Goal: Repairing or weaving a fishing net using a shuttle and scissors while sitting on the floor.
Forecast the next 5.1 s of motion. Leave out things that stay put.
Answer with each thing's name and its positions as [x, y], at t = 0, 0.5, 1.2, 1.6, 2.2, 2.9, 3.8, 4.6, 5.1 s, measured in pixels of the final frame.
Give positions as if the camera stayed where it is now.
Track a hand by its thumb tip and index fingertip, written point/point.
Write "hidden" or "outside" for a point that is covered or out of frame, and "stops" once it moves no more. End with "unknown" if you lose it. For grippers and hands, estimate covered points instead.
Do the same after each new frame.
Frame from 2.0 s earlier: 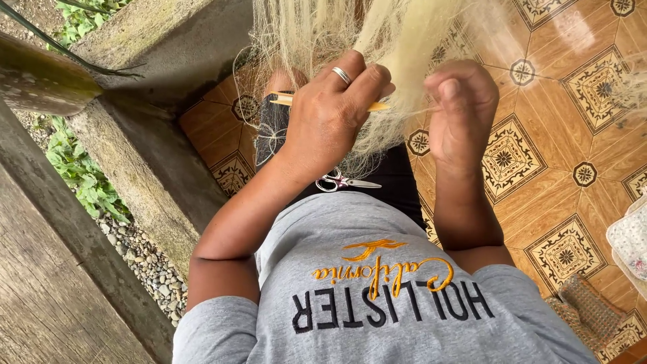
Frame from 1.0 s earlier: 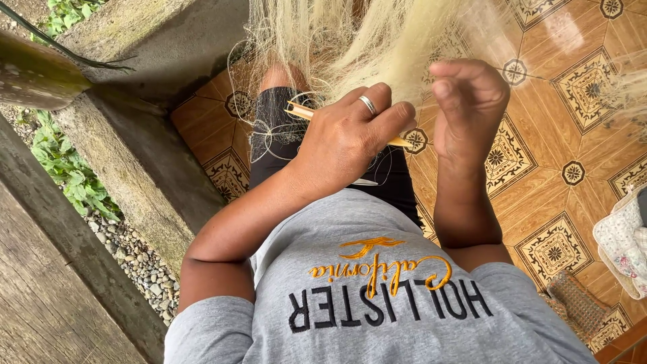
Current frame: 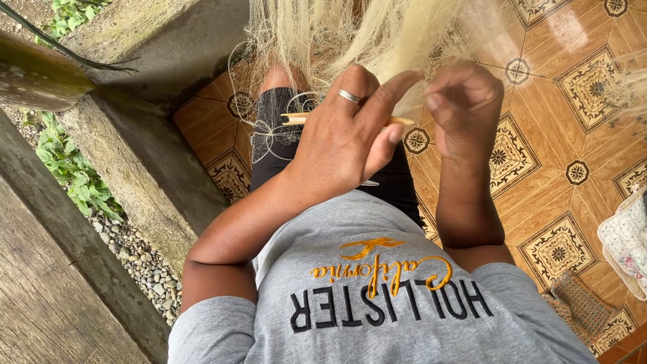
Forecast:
yellow netting shuttle: [348, 120] [346, 108] [370, 71] [362, 73] [351, 70] [367, 85] [344, 81] [312, 69] [324, 90]
pale yellow fishing net: [382, 51] [385, 53] [389, 51] [385, 51] [385, 53] [379, 50] [377, 54] [372, 63] [372, 53]
left hand: [401, 119]/[411, 72] [373, 95]/[401, 73] [406, 77]/[401, 82] [404, 90]/[399, 78] [392, 83]/[385, 86] [394, 82]/[390, 69] [389, 86]/[386, 87] [319, 77]/[330, 39] [372, 86]/[383, 65]
right hand: [428, 99]/[435, 90] [423, 98]/[432, 89] [403, 103]/[411, 95] [405, 92]/[409, 90] [401, 93]/[406, 87] [391, 97]/[394, 88] [424, 87]/[428, 80] [436, 77]/[430, 73] [442, 81]/[433, 79]

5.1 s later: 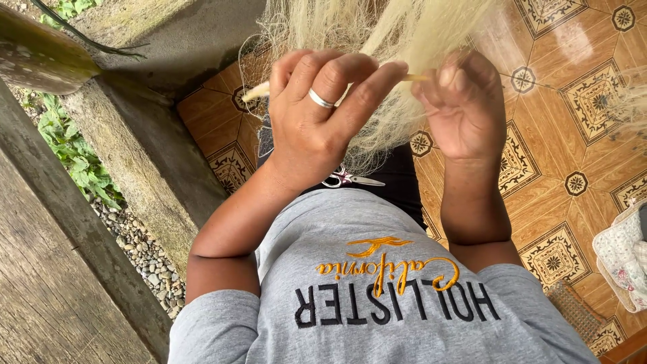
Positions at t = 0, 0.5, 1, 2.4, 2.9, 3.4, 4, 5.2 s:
yellow netting shuttle: [339, 84] [354, 120] [368, 148] [342, 116] [328, 106] [328, 101] [300, 91] [298, 129]
pale yellow fishing net: [386, 49] [386, 50] [385, 54] [386, 49] [387, 48] [387, 47] [387, 52] [373, 56]
left hand: [387, 81]/[401, 60] [425, 116]/[407, 107] [424, 169]/[430, 162] [382, 103]/[403, 73] [386, 98]/[409, 78] [387, 89]/[410, 76] [367, 128]/[369, 125] [351, 138]/[351, 145]
right hand: [457, 80]/[447, 77] [459, 83]/[454, 88] [456, 83]/[455, 96] [436, 99]/[440, 94] [431, 102]/[434, 96] [429, 104]/[431, 97] [437, 95]/[441, 88] [423, 110]/[425, 98]

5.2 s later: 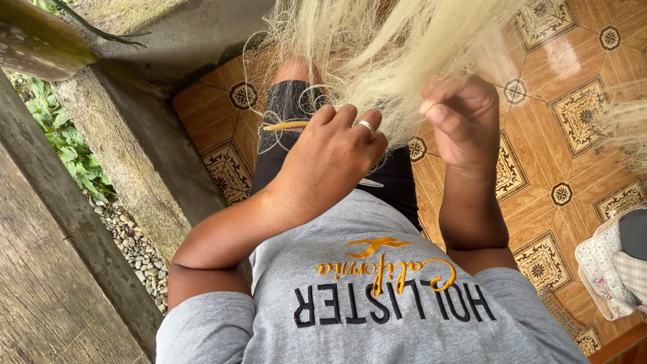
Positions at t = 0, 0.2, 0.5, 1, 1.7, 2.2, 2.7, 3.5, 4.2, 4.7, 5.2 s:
yellow netting shuttle: [306, 125] [314, 125] [320, 122] [353, 129] [346, 98] [364, 118] [358, 153] [384, 170] [367, 123] [380, 91] [377, 88]
pale yellow fishing net: [386, 57] [387, 58] [386, 60] [391, 59] [400, 63] [402, 64] [400, 63] [397, 63] [401, 59] [409, 54] [403, 52]
left hand: [359, 137]/[358, 144] [372, 136]/[370, 140] [377, 135]/[376, 137] [363, 140]/[378, 130] [349, 102]/[350, 93] [369, 130]/[372, 123] [394, 191]/[403, 183] [412, 207]/[430, 204] [395, 140]/[397, 106] [426, 126]/[415, 102] [414, 110]/[404, 112]
right hand: [432, 114]/[436, 102] [437, 108]/[434, 95] [429, 105]/[433, 97] [471, 112]/[470, 121] [469, 101]/[465, 112] [480, 92]/[477, 107] [468, 104]/[474, 94] [451, 91]/[488, 82] [405, 126]/[462, 65] [403, 140]/[453, 79] [400, 140]/[448, 75]

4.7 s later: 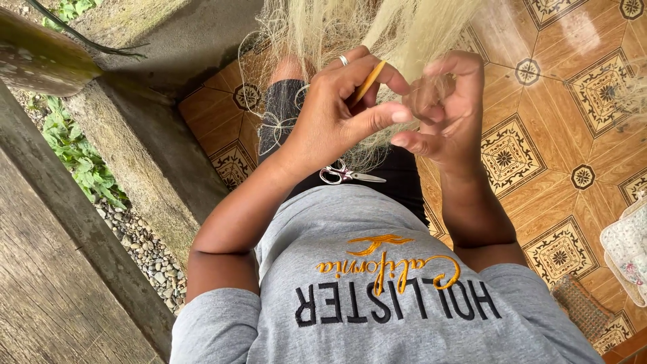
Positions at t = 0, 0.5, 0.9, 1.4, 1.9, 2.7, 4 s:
yellow netting shuttle: [364, 87] [361, 85] [349, 104] [355, 109] [350, 119] [286, 98] [326, 146]
pale yellow fishing net: [390, 47] [385, 46] [382, 51] [388, 51] [383, 53] [367, 55] [375, 44]
left hand: [413, 120]/[401, 95] [400, 104]/[391, 107] [396, 120]/[384, 122] [398, 118]/[388, 117] [390, 125]/[381, 119] [336, 74]/[328, 62] [378, 139]/[386, 129]
right hand: [393, 135]/[438, 69] [390, 135]/[434, 65] [414, 116]/[422, 103] [408, 110]/[409, 106] [427, 138]/[424, 136] [382, 97]/[413, 101] [443, 82]/[425, 110]

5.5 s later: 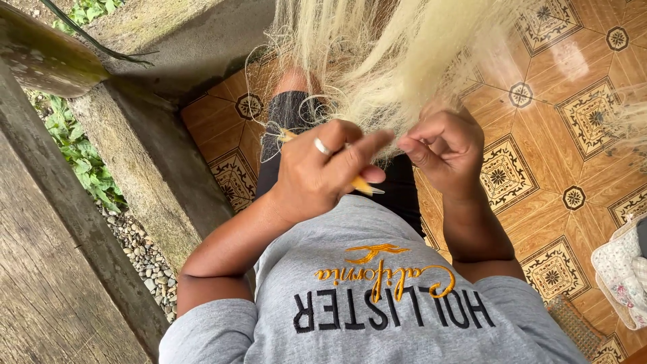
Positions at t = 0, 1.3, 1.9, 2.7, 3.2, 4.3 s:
yellow netting shuttle: [329, 162] [352, 72] [348, 74] [260, 102] [286, 132] [313, 152]
pale yellow fishing net: [392, 61] [400, 68] [403, 72] [380, 75] [369, 71] [377, 58]
left hand: [385, 174]/[387, 133] [395, 84]/[391, 47] [382, 76]/[381, 77] [282, 81]/[281, 84] [309, 117]/[309, 116] [331, 141]/[338, 144]
right hand: [400, 137]/[409, 140] [457, 142]/[476, 105] [484, 137]/[489, 93] [471, 103]/[489, 97] [467, 88]/[484, 85] [394, 99]/[395, 95]

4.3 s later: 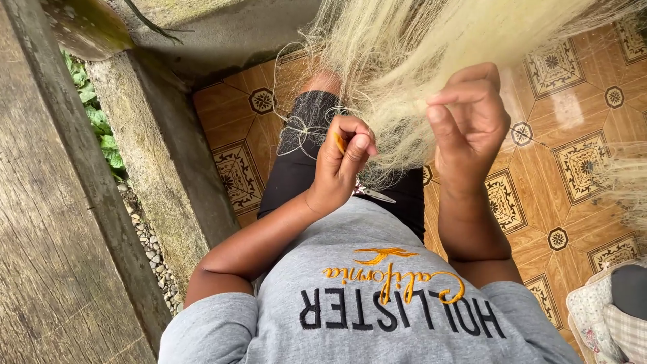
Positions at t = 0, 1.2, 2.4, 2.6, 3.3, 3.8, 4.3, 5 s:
yellow netting shuttle: [342, 146] [345, 149] [349, 149] [347, 151] [341, 117] [348, 152] [354, 141] [368, 188]
pale yellow fishing net: [425, 63] [422, 62] [423, 71] [421, 75] [423, 74] [435, 65] [433, 73] [434, 77]
left hand: [362, 137]/[367, 142] [371, 142]/[371, 142] [373, 139]/[374, 142] [370, 141]/[371, 143] [367, 108]/[370, 107] [371, 144]/[372, 151] [374, 132]/[371, 146] [394, 178]/[392, 180]
right hand: [435, 104]/[434, 101] [448, 144]/[470, 142] [456, 122]/[468, 115] [450, 112]/[462, 109] [450, 140]/[451, 140] [434, 138]/[444, 131] [441, 140]/[435, 127] [483, 123]/[497, 123]

